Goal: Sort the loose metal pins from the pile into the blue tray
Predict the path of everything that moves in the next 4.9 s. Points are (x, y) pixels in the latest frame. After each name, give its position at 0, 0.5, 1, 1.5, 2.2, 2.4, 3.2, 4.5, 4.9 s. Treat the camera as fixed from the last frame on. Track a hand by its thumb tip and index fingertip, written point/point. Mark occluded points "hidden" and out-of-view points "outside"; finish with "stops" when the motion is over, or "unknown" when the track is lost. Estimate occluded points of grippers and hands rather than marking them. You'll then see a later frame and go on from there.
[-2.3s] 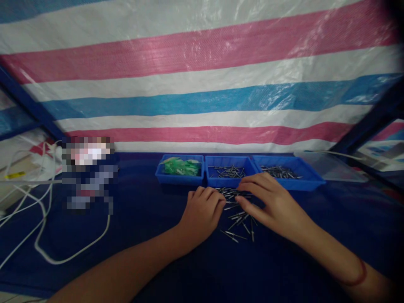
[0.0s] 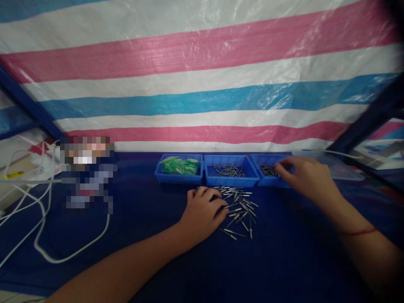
metal pin: hidden (222, 193) (227, 195) (226, 194) (228, 194) (233, 185) hidden hidden hidden
left hand: (228, 211)/(229, 208) (221, 196)/(222, 196) (220, 194)/(224, 198) (220, 192)/(224, 198) (224, 196)/(226, 196) (228, 202)/(228, 194) (231, 213)/(230, 215) (230, 206)/(230, 207) (225, 199)/(225, 198)
right hand: (276, 166)/(282, 170) (236, 200)/(236, 192) (233, 201)/(231, 200) (234, 200)/(229, 198) (234, 198)/(230, 198) (240, 190)/(235, 190) (260, 171)/(257, 171) (233, 199)/(234, 203) (235, 198)/(233, 199)

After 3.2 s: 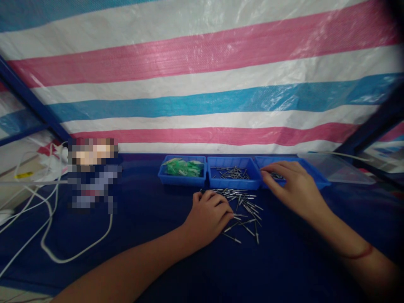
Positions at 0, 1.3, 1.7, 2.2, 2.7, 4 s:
metal pin: hidden (233, 202) (232, 197) (278, 162) hidden hidden
left hand: (235, 216)/(234, 218) (234, 209)/(234, 210) (228, 202)/(229, 201) (234, 216)/(230, 200) (227, 209)/(226, 210) (228, 200)/(228, 201)
right hand: (265, 174)/(261, 174) (237, 202)/(238, 206) (239, 201)/(237, 202) (281, 167)/(282, 169) (262, 176)/(260, 178) (233, 205)/(229, 210)

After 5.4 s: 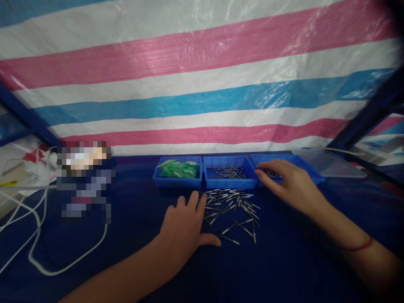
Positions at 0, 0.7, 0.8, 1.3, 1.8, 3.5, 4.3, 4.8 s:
left hand: (218, 245)/(206, 196) (219, 221)/(216, 209) (220, 219)/(217, 214) (222, 207)/(222, 208) (227, 208)/(226, 209) (238, 243)/(234, 208) (221, 213)/(222, 213) (223, 207)/(226, 206)
right hand: (258, 173)/(257, 171) (234, 220)/(227, 214) (233, 217)/(225, 213) (233, 213)/(227, 209) (226, 213)/(224, 217) (268, 170)/(274, 177) (231, 218)/(228, 214) (228, 212)/(225, 212)

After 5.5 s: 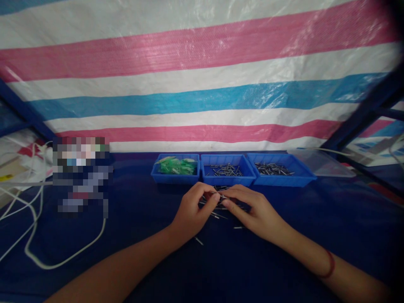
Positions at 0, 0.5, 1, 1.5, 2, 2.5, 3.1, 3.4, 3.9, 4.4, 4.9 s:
metal pin: (222, 196) (222, 198) (222, 197) (236, 181) hidden hidden hidden hidden hidden hidden hidden
pile of loose metal pins: (220, 207) (220, 207) (220, 207) (220, 207) (220, 207) (220, 207) (220, 201) (220, 200) (222, 198) (223, 199) (225, 208)
left hand: (217, 197)/(217, 199) (218, 198)/(218, 199) (218, 199)/(220, 199) (221, 202)/(222, 189) (193, 254)/(203, 231) (208, 225)/(211, 228) (212, 197)/(217, 199) (207, 191)/(212, 194) (211, 194)/(216, 198) (213, 197)/(218, 201) (219, 203)/(222, 197)
right hand: (226, 203)/(217, 200) (226, 203)/(221, 204) (226, 201)/(223, 202) (244, 182)/(241, 182) (260, 166)/(260, 162) (226, 207)/(221, 203) (212, 236)/(207, 226) (210, 234)/(196, 227) (215, 227)/(206, 223) (219, 219)/(209, 217) (227, 200)/(221, 199)

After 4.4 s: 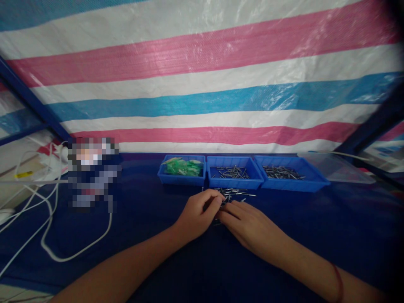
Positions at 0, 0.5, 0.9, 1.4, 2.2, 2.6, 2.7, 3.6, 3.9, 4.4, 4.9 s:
metal pin: hidden (227, 199) (228, 201) (230, 201) (245, 177) hidden hidden hidden hidden hidden hidden
pile of loose metal pins: (230, 201) (236, 210) stops
left hand: (221, 199)/(226, 203) (226, 205)/(229, 199) (226, 203)/(229, 208) (228, 206)/(231, 209) (233, 216)/(229, 200) (235, 232)/(234, 227) (235, 229)/(233, 226) (223, 203)/(224, 203) (227, 207)/(227, 206) (230, 210)/(230, 210) (227, 207)/(226, 206)
right hand: (225, 221)/(215, 218) (235, 202)/(228, 201) (233, 204)/(229, 201) (235, 203)/(232, 201) (254, 183)/(250, 184) (282, 164)/(284, 161) (270, 170)/(269, 167) (232, 206)/(228, 208) (235, 201)/(234, 203) stops

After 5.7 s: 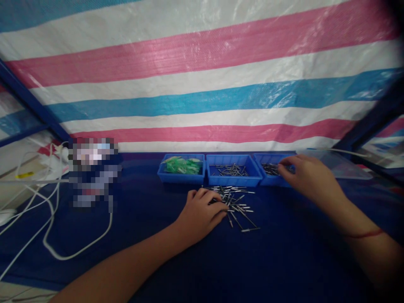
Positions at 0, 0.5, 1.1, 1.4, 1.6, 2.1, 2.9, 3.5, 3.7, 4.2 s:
metal pin: hidden hidden (226, 202) (227, 197) (226, 197) (225, 199) (226, 199) (228, 192) (263, 164) hidden
left hand: (226, 214)/(229, 211) (226, 216)/(228, 215) (224, 204)/(226, 204) (222, 200)/(221, 201) (220, 197)/(220, 199) (221, 198)/(222, 200) (222, 198)/(223, 201) (223, 202)/(223, 197) (234, 234)/(235, 210) (235, 234)/(234, 232)
right hand: (279, 165)/(282, 167) (243, 187)/(240, 183) (231, 206)/(228, 208) (234, 199)/(232, 201) (232, 201)/(230, 205) (229, 203)/(225, 207) (229, 204)/(225, 209) (238, 193)/(235, 193) (266, 166)/(264, 168) (249, 183)/(245, 180)

